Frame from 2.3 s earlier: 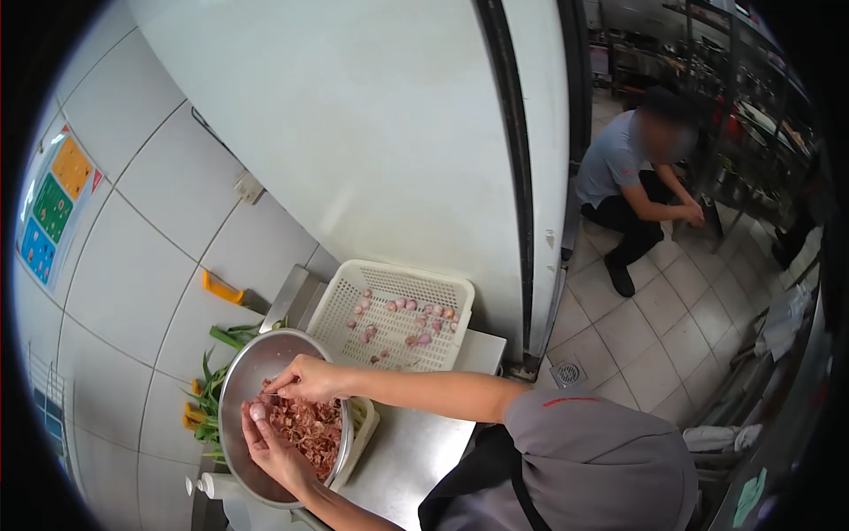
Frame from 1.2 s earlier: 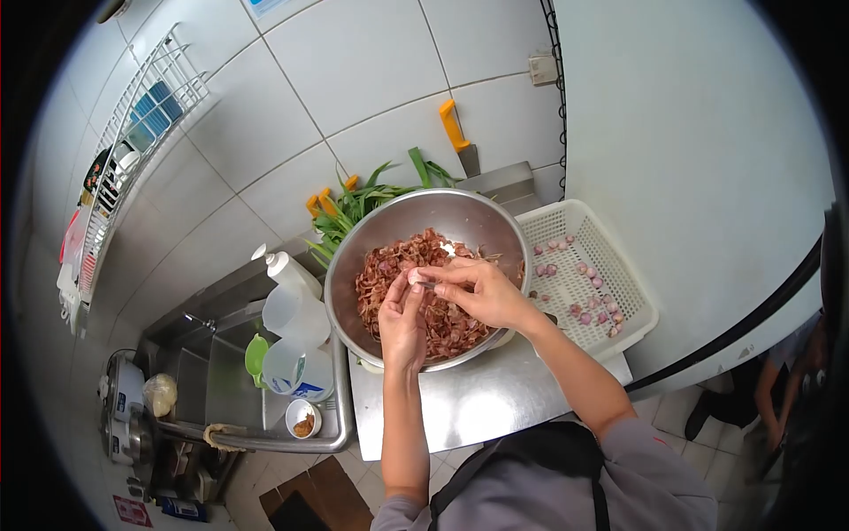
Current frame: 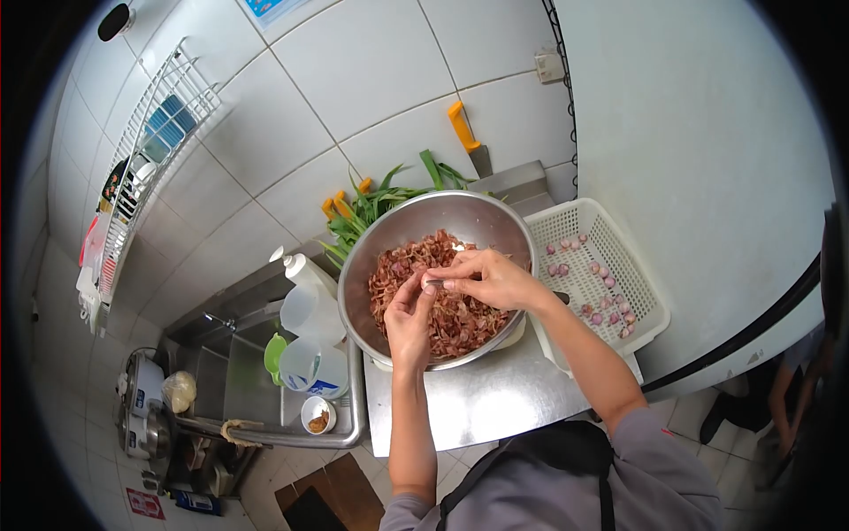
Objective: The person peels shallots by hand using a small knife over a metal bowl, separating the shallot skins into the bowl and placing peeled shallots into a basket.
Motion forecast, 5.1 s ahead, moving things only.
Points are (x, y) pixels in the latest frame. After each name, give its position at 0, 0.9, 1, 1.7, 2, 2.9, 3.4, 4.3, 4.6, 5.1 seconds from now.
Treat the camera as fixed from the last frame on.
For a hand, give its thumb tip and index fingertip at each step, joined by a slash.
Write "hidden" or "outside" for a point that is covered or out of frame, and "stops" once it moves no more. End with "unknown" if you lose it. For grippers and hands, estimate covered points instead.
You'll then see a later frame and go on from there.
small knife with dark wooden handle: (496, 288) (504, 288) (503, 290) (497, 270) (515, 275) (493, 270) (502, 273) (506, 292) (501, 281) (512, 268)
right hand: (449, 288)/(432, 273) (454, 290)/(435, 274) (454, 290)/(434, 275) (459, 265)/(448, 258) (471, 261)/(461, 248) (456, 264)/(448, 252) (455, 270)/(438, 251) (455, 292)/(436, 280) (459, 275)/(444, 269) (477, 257)/(466, 240)

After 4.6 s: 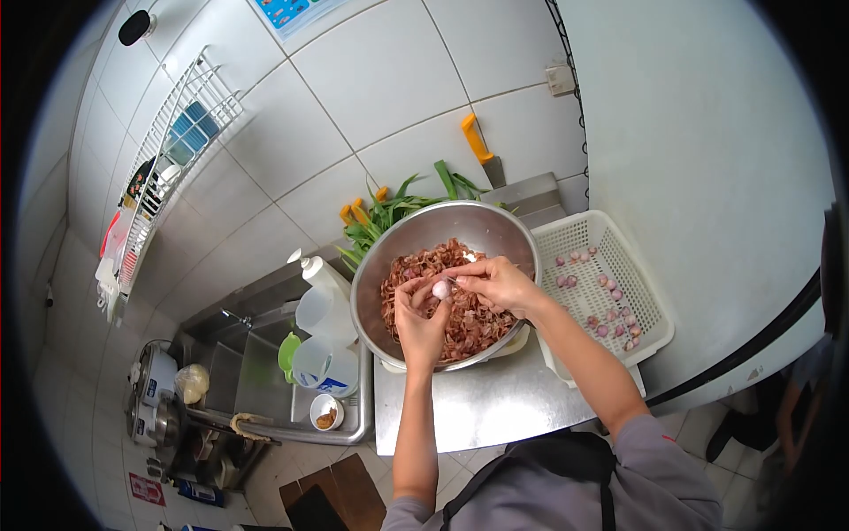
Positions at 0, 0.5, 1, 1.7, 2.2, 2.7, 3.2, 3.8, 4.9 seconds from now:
small knife with dark wooden handle: (501, 289) (515, 277) (539, 252) (538, 280) (485, 267) (480, 274) (473, 281) (478, 291) (479, 295)
pale pink shallot: (442, 288) (449, 285) (521, 289) hidden hidden hidden hidden hidden hidden
small reddish shallot: hidden hidden hidden hidden (416, 248) (414, 253) (418, 258) (424, 264) (425, 280)
left hand: (448, 296)/(426, 282) (450, 292)/(434, 272) (523, 297)/(526, 284) (430, 272)/(437, 260) (418, 248)/(418, 241) (411, 255)/(419, 248) (415, 265)/(427, 254) (415, 270)/(425, 263) (421, 284)/(430, 280)
right hand: (462, 282)/(449, 276) (481, 265)/(471, 249) (504, 249)/(497, 239) (496, 265)/(491, 258) (460, 258)/(457, 250) (449, 264)/(442, 257) (437, 266)/(426, 253) (444, 274)/(440, 251) (437, 281)/(433, 273)

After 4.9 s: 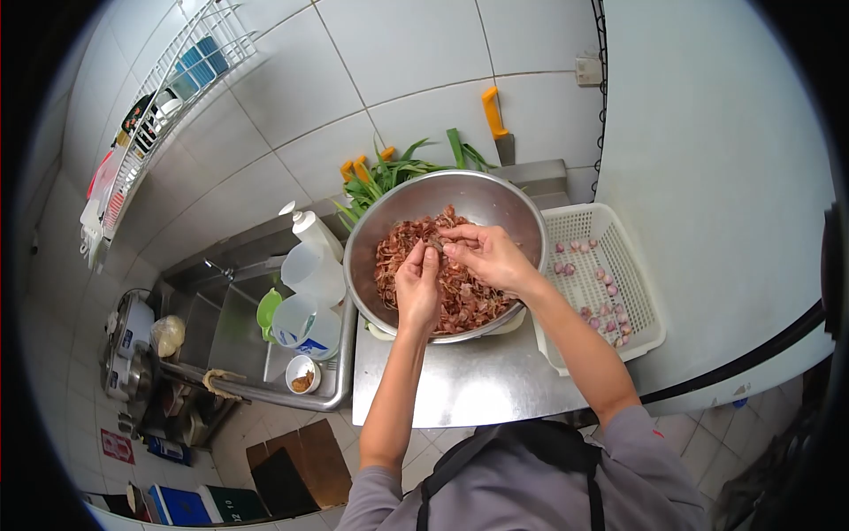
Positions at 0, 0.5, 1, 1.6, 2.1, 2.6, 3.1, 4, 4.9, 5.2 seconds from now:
small knife with dark wooden handle: (488, 268) (491, 282) (501, 250) (489, 273) (476, 271) (472, 278) (484, 277) (488, 278) (503, 259) (507, 254)
small reddish shallot: (432, 244) (436, 235) (431, 249) (434, 243) (430, 243) (430, 237) (437, 236) (443, 234) (448, 229) (461, 221)
left hand: (428, 249)/(437, 246) (433, 241)/(439, 233) (426, 247)/(429, 239) (425, 240)/(436, 233) (427, 241)/(436, 232) (425, 238)/(429, 224) (431, 236)/(431, 221) (432, 226)/(441, 216) (430, 225)/(434, 217) (455, 224)/(454, 217)
right hand: (447, 247)/(442, 239) (451, 229)/(446, 235) (464, 229)/(463, 232) (453, 255)/(442, 227) (441, 241)/(443, 231) (436, 222)/(436, 226) (449, 222)/(451, 231) (461, 218)/(459, 229) (463, 220)/(464, 220) (471, 218)/(469, 223)

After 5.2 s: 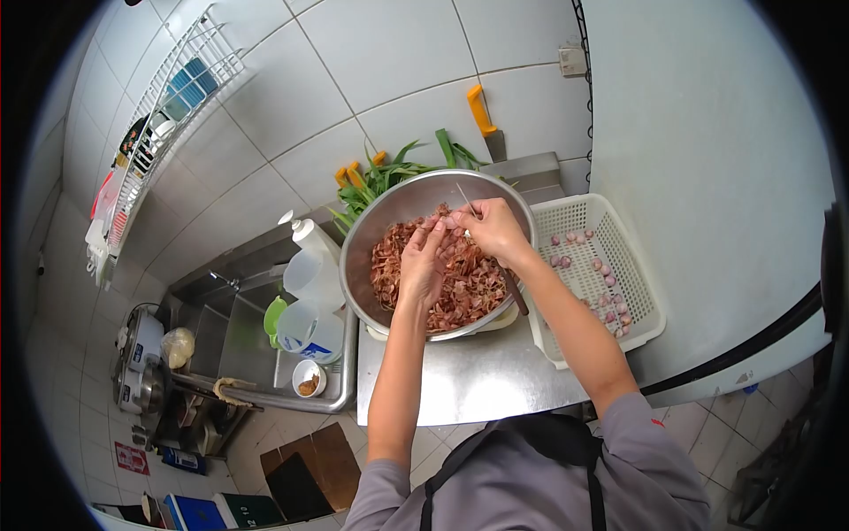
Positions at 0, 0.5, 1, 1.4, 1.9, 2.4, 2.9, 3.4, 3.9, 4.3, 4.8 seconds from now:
small knife with dark wooden handle: (494, 250) (499, 259) (492, 250) (493, 250) (496, 253) (492, 259) (502, 258) (525, 267) (517, 265) (591, 266) (541, 264)
small reddish shallot: (446, 220) (441, 233) (436, 228) (443, 223) (439, 226) (438, 238) (444, 242) (481, 258) (473, 234) (561, 245) hidden
left hand: (440, 224)/(439, 217) (430, 225)/(430, 215) (431, 231)/(447, 241) (440, 227)/(441, 222) (433, 227)/(438, 231) (429, 233)/(438, 234) (439, 238)/(444, 237) (426, 224)/(446, 221) (423, 210)/(439, 202) (460, 274)/(466, 266) (440, 225)/(442, 220)
right hand: (455, 217)/(455, 222) (448, 228)/(451, 226) (444, 224)/(443, 226) (451, 217)/(453, 223) (449, 223)/(454, 222) (446, 247)/(452, 242) (452, 249)/(451, 237) (483, 262)/(487, 250) (484, 238)/(482, 234) (560, 241)/(566, 246) (506, 217)/(501, 227)

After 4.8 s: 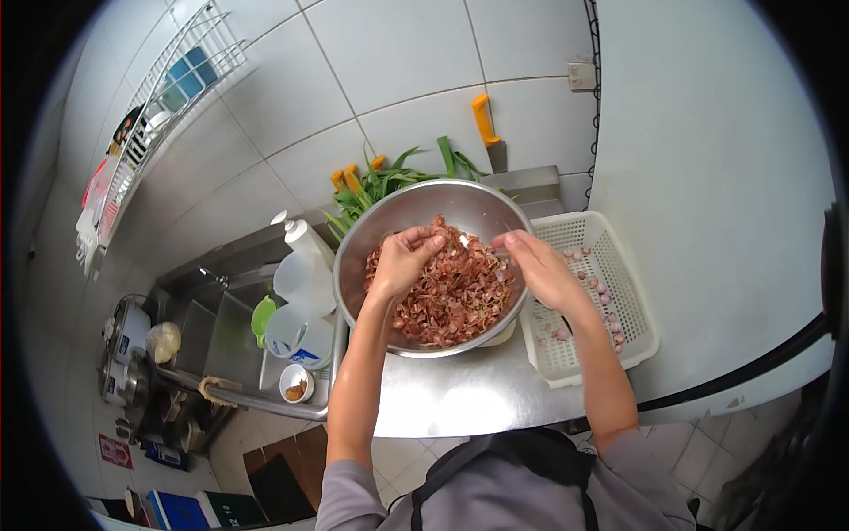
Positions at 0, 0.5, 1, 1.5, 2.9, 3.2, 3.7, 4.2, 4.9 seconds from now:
small knife with dark wooden handle: (544, 285) (481, 279) (476, 283) (471, 302) (494, 292) (488, 293) stops
small reddish shallot: (436, 236) (416, 252) (416, 250) (411, 246) (434, 251) (439, 246) (432, 251) (442, 251) (417, 265)
left hand: (442, 239)/(443, 233) (415, 258)/(417, 247) (419, 257)/(419, 243) (409, 251)/(413, 237) (426, 251)/(413, 228) (428, 251)/(424, 232) (432, 259)/(431, 254) (440, 257)/(435, 249) (418, 265)/(413, 262)
right hand: (513, 237)/(504, 245) (444, 268)/(428, 241) (438, 261)/(426, 236) (439, 253)/(426, 238) (451, 258)/(440, 247) (454, 247)/(442, 237) (444, 252)/(437, 238) (448, 248)/(446, 234) (432, 271)/(423, 253)

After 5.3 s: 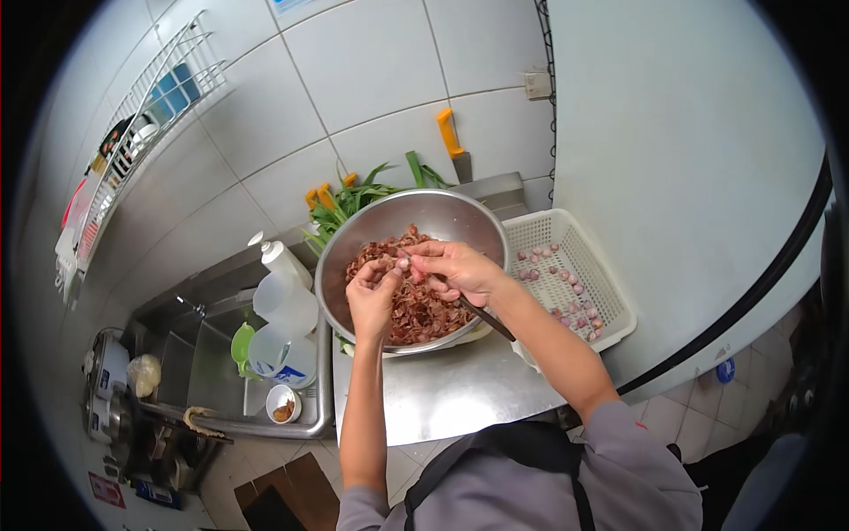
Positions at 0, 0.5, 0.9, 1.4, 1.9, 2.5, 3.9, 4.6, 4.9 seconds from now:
small knife with dark wooden handle: (459, 297) (449, 283) (445, 281) (455, 272) (446, 288) (580, 262) (562, 265) (543, 283) (535, 259)
small reddish shallot: (402, 263) (392, 259) (387, 258) (379, 255) (391, 269) (537, 242) hidden hidden hidden
left hand: (397, 268)/(393, 263) (388, 262)/(388, 259) (383, 266)/(387, 263) (375, 260)/(373, 260) (393, 272)/(391, 274) (399, 274)/(395, 270) (414, 270)/(424, 253) (389, 297)/(390, 293) (395, 243)/(400, 235)
right hand: (417, 260)/(405, 257) (408, 267)/(396, 247) (402, 267)/(389, 248) (411, 256)/(412, 251) (398, 269)/(401, 264) (538, 242)/(544, 237) (523, 237)/(528, 243) (494, 256)/(506, 272) (499, 221)/(498, 237)

